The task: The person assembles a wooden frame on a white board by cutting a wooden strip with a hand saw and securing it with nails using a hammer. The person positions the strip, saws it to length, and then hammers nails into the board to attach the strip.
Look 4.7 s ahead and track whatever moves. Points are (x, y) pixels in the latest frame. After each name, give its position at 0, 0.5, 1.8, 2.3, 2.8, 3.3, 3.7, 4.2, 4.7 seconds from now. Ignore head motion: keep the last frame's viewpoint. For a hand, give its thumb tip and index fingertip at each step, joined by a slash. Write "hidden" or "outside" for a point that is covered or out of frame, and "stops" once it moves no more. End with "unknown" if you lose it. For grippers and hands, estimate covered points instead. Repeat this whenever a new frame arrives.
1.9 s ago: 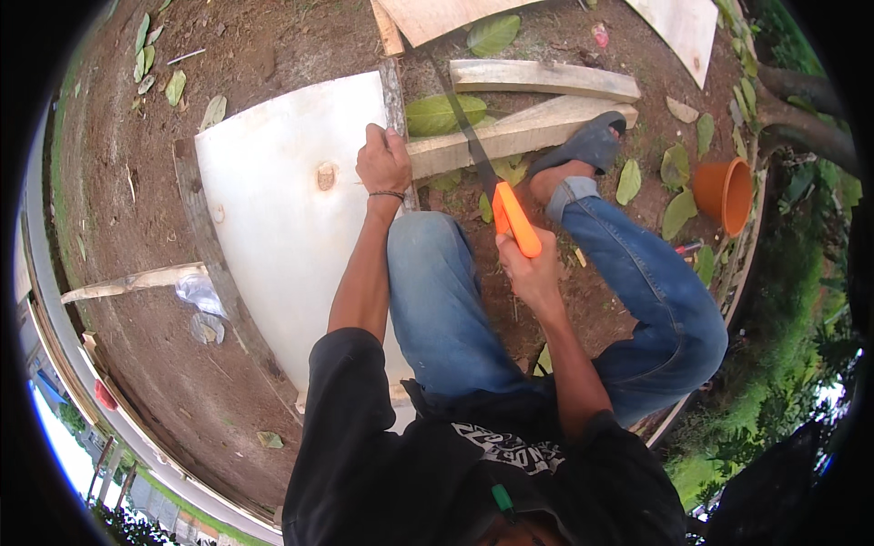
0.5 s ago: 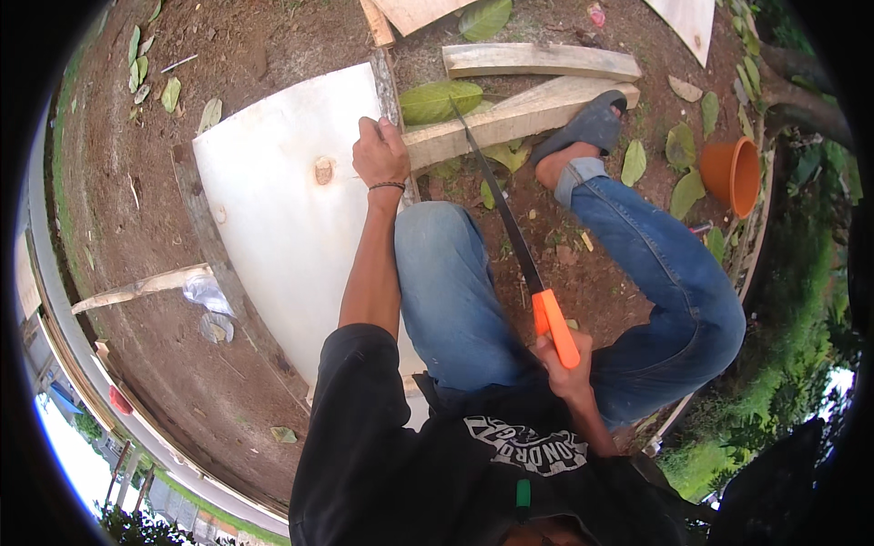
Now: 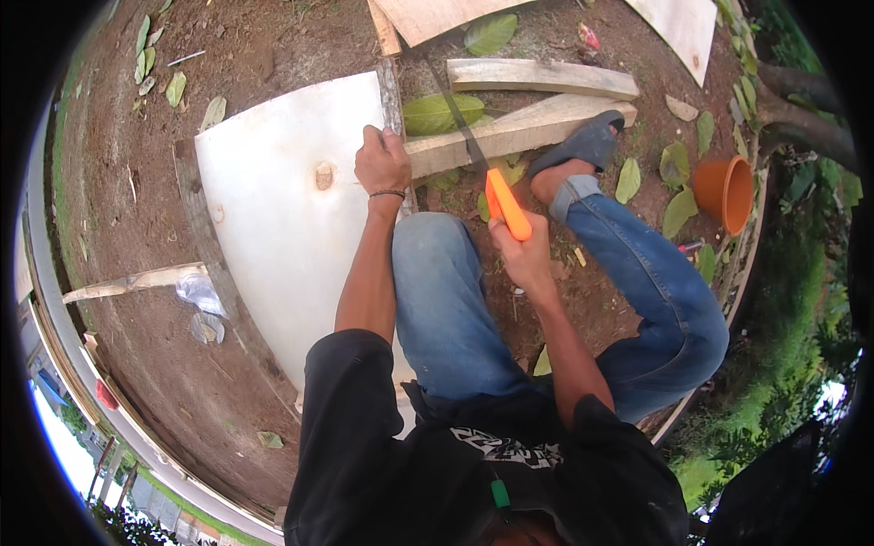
hand saw with orange handle: (481, 161) (769, 325) (524, 31) stops
long wooden strip: (512, 134) (501, 126) (544, 198) (748, 308) (609, 267) (568, 243) (423, 247) (307, 264) (325, 260)
left hand: (389, 129)/(385, 142) (379, 114)/(373, 131) (400, 125)/(373, 144) (519, 184)/(512, 156) (526, 242)/(520, 226) (571, 285)/(546, 205) (348, 248)/(349, 234) (439, 298)/(413, 287) (450, 285)/(413, 276)
right hand: (498, 241)/(506, 257) (733, 398)/(742, 397) (586, 203)/(590, 176) (687, 283)/(692, 273) (597, 306)/(604, 304) (578, 284)/(564, 254) (485, 272)/(460, 237) (334, 269)/(312, 250) (343, 277)/(308, 241)

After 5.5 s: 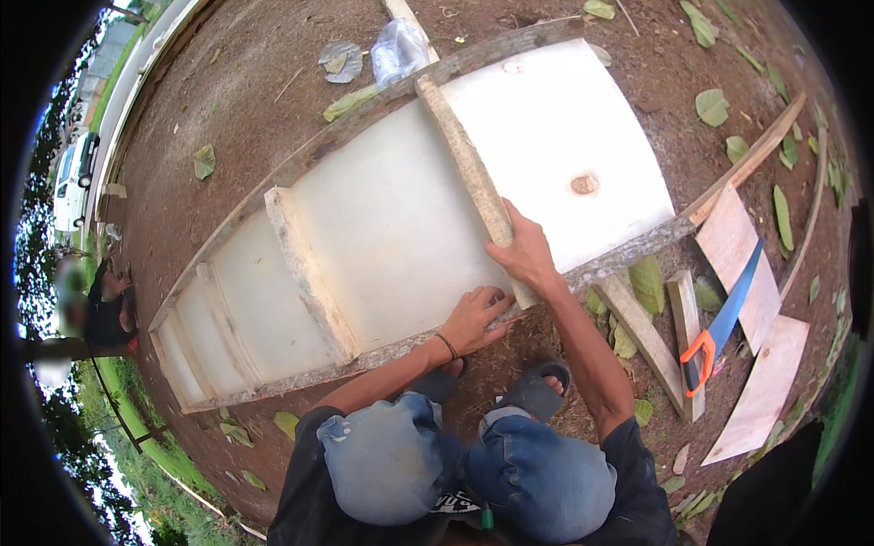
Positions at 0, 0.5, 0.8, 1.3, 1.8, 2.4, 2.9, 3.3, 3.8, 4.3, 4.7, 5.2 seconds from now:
long wooden strip: (477, 184) (485, 177) (500, 176) (509, 175) (477, 180) (475, 194) (483, 212) (465, 199) (463, 216) (466, 201) (461, 203) (474, 188)
red-handled claw hammer: (570, 521) (570, 521) (570, 521) (570, 521) (570, 521) (570, 521) (570, 521) (570, 521) (570, 521) (567, 523) (571, 507) (580, 468)
left hand: (505, 326)/(512, 297) (511, 328)/(517, 298) (512, 327)/(518, 295) (515, 327)/(520, 295) (521, 327)/(518, 297) (520, 318)/(509, 292) (515, 280)/(509, 269) (502, 271)/(502, 257) (475, 260)/(483, 255) (493, 258)/(497, 253) (501, 276)/(492, 258) (498, 185)/(460, 192)
right hand: (492, 244)/(507, 200) (498, 239)/(502, 210) (524, 227)/(539, 197) (522, 236)/(535, 201) (502, 234)/(504, 204) (490, 245)/(501, 214) (532, 225)/(532, 209) (597, 306)/(602, 289) (573, 461)/(592, 468) (556, 505)/(570, 512) (575, 487)/(584, 490) (575, 475)/(582, 473)

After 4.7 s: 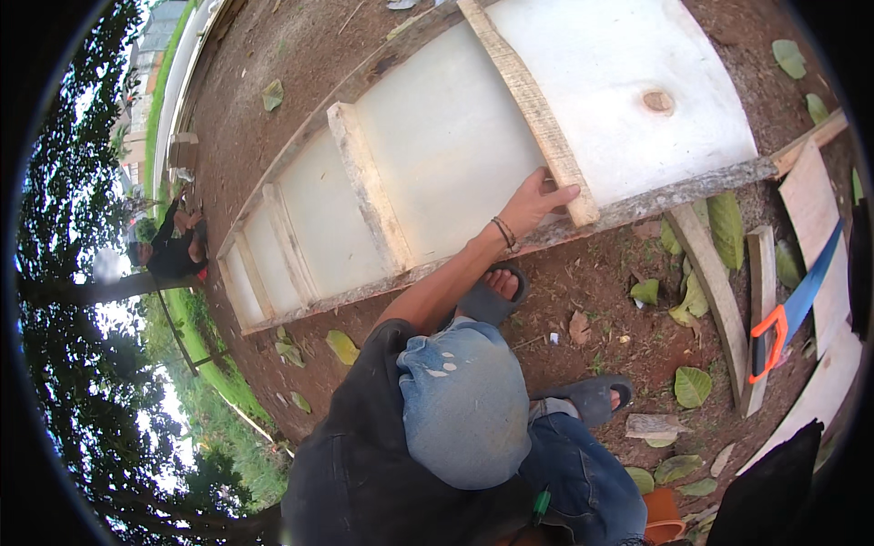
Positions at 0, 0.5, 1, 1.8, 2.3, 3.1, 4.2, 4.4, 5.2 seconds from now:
long wooden strip: (534, 106) (548, 95) (546, 101) (544, 112) (546, 111) (547, 111) (557, 87) (550, 88) (547, 90)
red-handled claw hammer: (601, 482) (621, 439) (662, 282) (653, 354) (621, 257) (618, 254) outside outside outside
left hand: (575, 187)/(568, 172) (573, 88)/(536, 101) (575, 102)/(518, 99) (563, 108)/(499, 73) (565, 104)/(503, 67) (567, 105)/(512, 72) (602, 125)/(549, 92) (595, 127)/(539, 94) (593, 128)/(538, 97)
right hand: (613, 460)/(620, 465) (617, 445)/(624, 446) (656, 300)/(654, 295) (625, 292)/(619, 296) (615, 270)/(615, 280) (632, 257)/(617, 272) (530, 12)/(551, 28) outside/(524, 4) (509, 11)/(531, 28)

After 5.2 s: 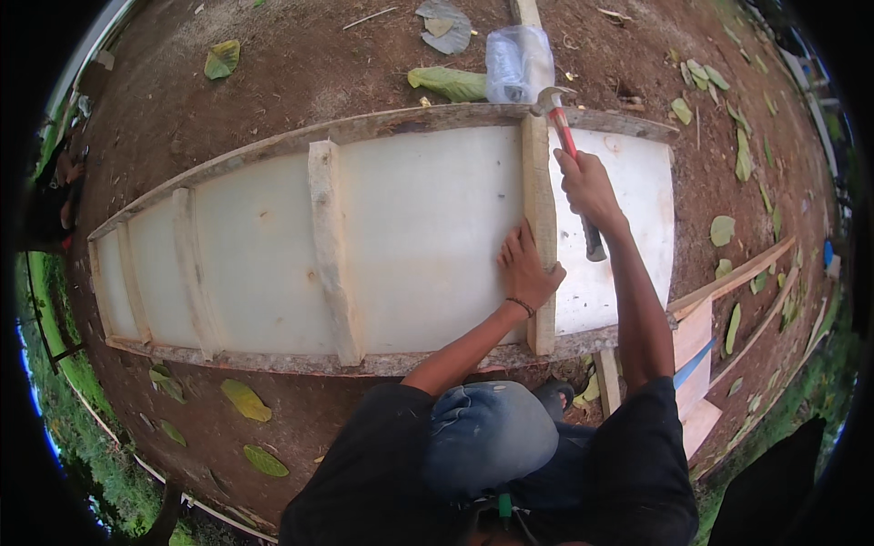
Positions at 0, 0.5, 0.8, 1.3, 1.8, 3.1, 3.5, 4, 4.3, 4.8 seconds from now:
long wooden strip: (541, 229) (537, 232) (546, 233) (542, 234) (542, 236) (543, 258) stops
red-handled claw hammer: (569, 153) (590, 133) (581, 174) (605, 166) (595, 187) (567, 397) (590, 447) (549, 395) (596, 378) (584, 373)
left hand: (556, 268)/(521, 222) (550, 266)/(515, 223) (559, 269)/(525, 226) (558, 249)/(520, 208) (553, 268)/(519, 222) (532, 99)/(513, 89) (525, 90)/(508, 83) (534, 89)/(520, 79) (547, 88)/(508, 85) (558, 92)/(517, 93)
right hand: (559, 152)/(565, 177) (570, 126)/(573, 154) (564, 176)/(571, 200) (585, 163)/(594, 179) (576, 183)/(583, 203) (546, 398)/(546, 403) (570, 417)/(559, 425) (541, 394)/(545, 404) (601, 378)/(582, 393) (567, 373)/(567, 397)

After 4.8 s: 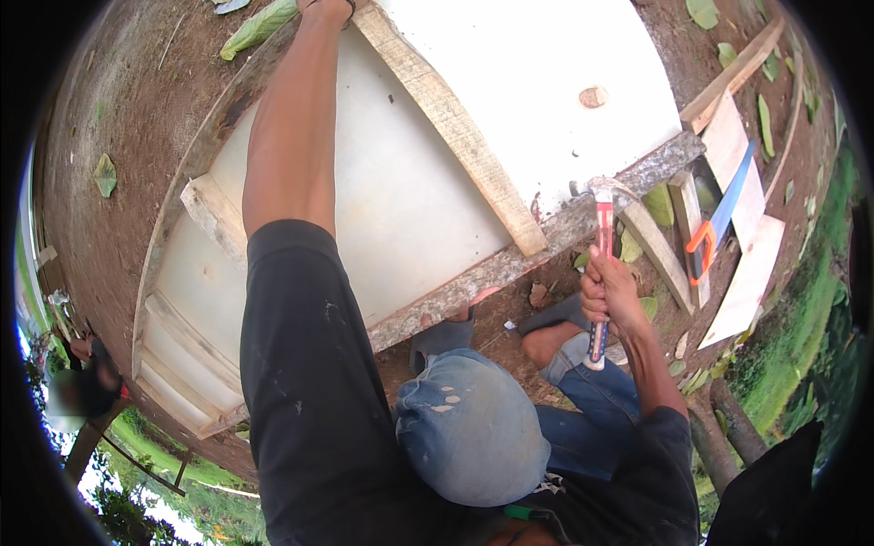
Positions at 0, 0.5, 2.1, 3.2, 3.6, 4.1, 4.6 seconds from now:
long wooden strip: (453, 126) (453, 126) (539, 152) (534, 159) (523, 148) (523, 143) (530, 152)
red-handled claw hammer: (602, 253) (675, 223) (610, 309) stops
orange plastic bucket: hidden hidden (641, 414) (647, 345) stops
left hand: outside outside (481, 264)/(502, 223) (480, 262)/(499, 218) stops
right hand: (585, 255)/(597, 285) (669, 232)/(683, 243) (636, 406)/(636, 410) (647, 315)/(644, 317) (658, 326)/(656, 324) (632, 327)/(633, 331) (653, 341)/(652, 342)

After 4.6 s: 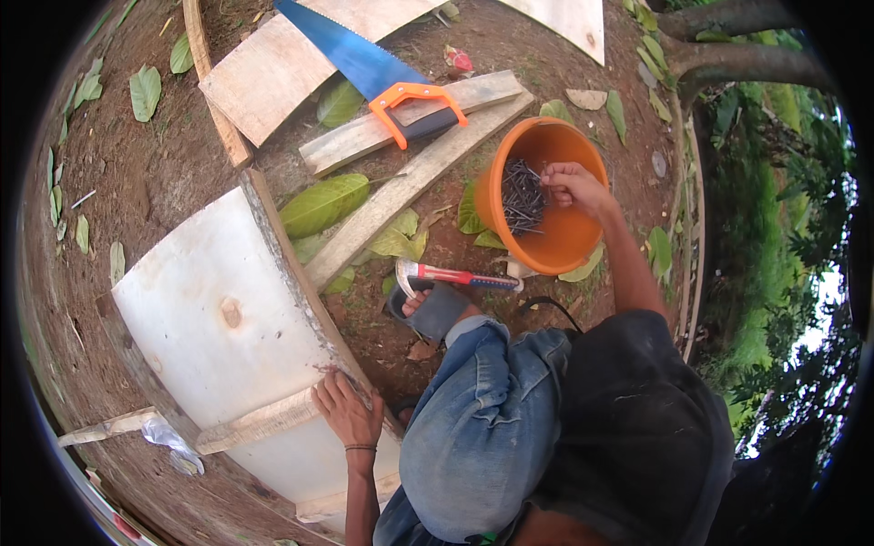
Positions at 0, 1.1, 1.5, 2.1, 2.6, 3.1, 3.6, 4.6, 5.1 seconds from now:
few metal nails: hidden hidden hidden hidden hidden hidden hidden (505, 184) (538, 190)
right hand: (545, 180)/(545, 183) (553, 177)/(552, 166) (534, 186)/(536, 180) (526, 185)/(538, 185) (534, 197)/(533, 194) (523, 209)/(542, 205) (572, 168)/(564, 169) (515, 195)/(514, 193) (542, 197)/(538, 183)

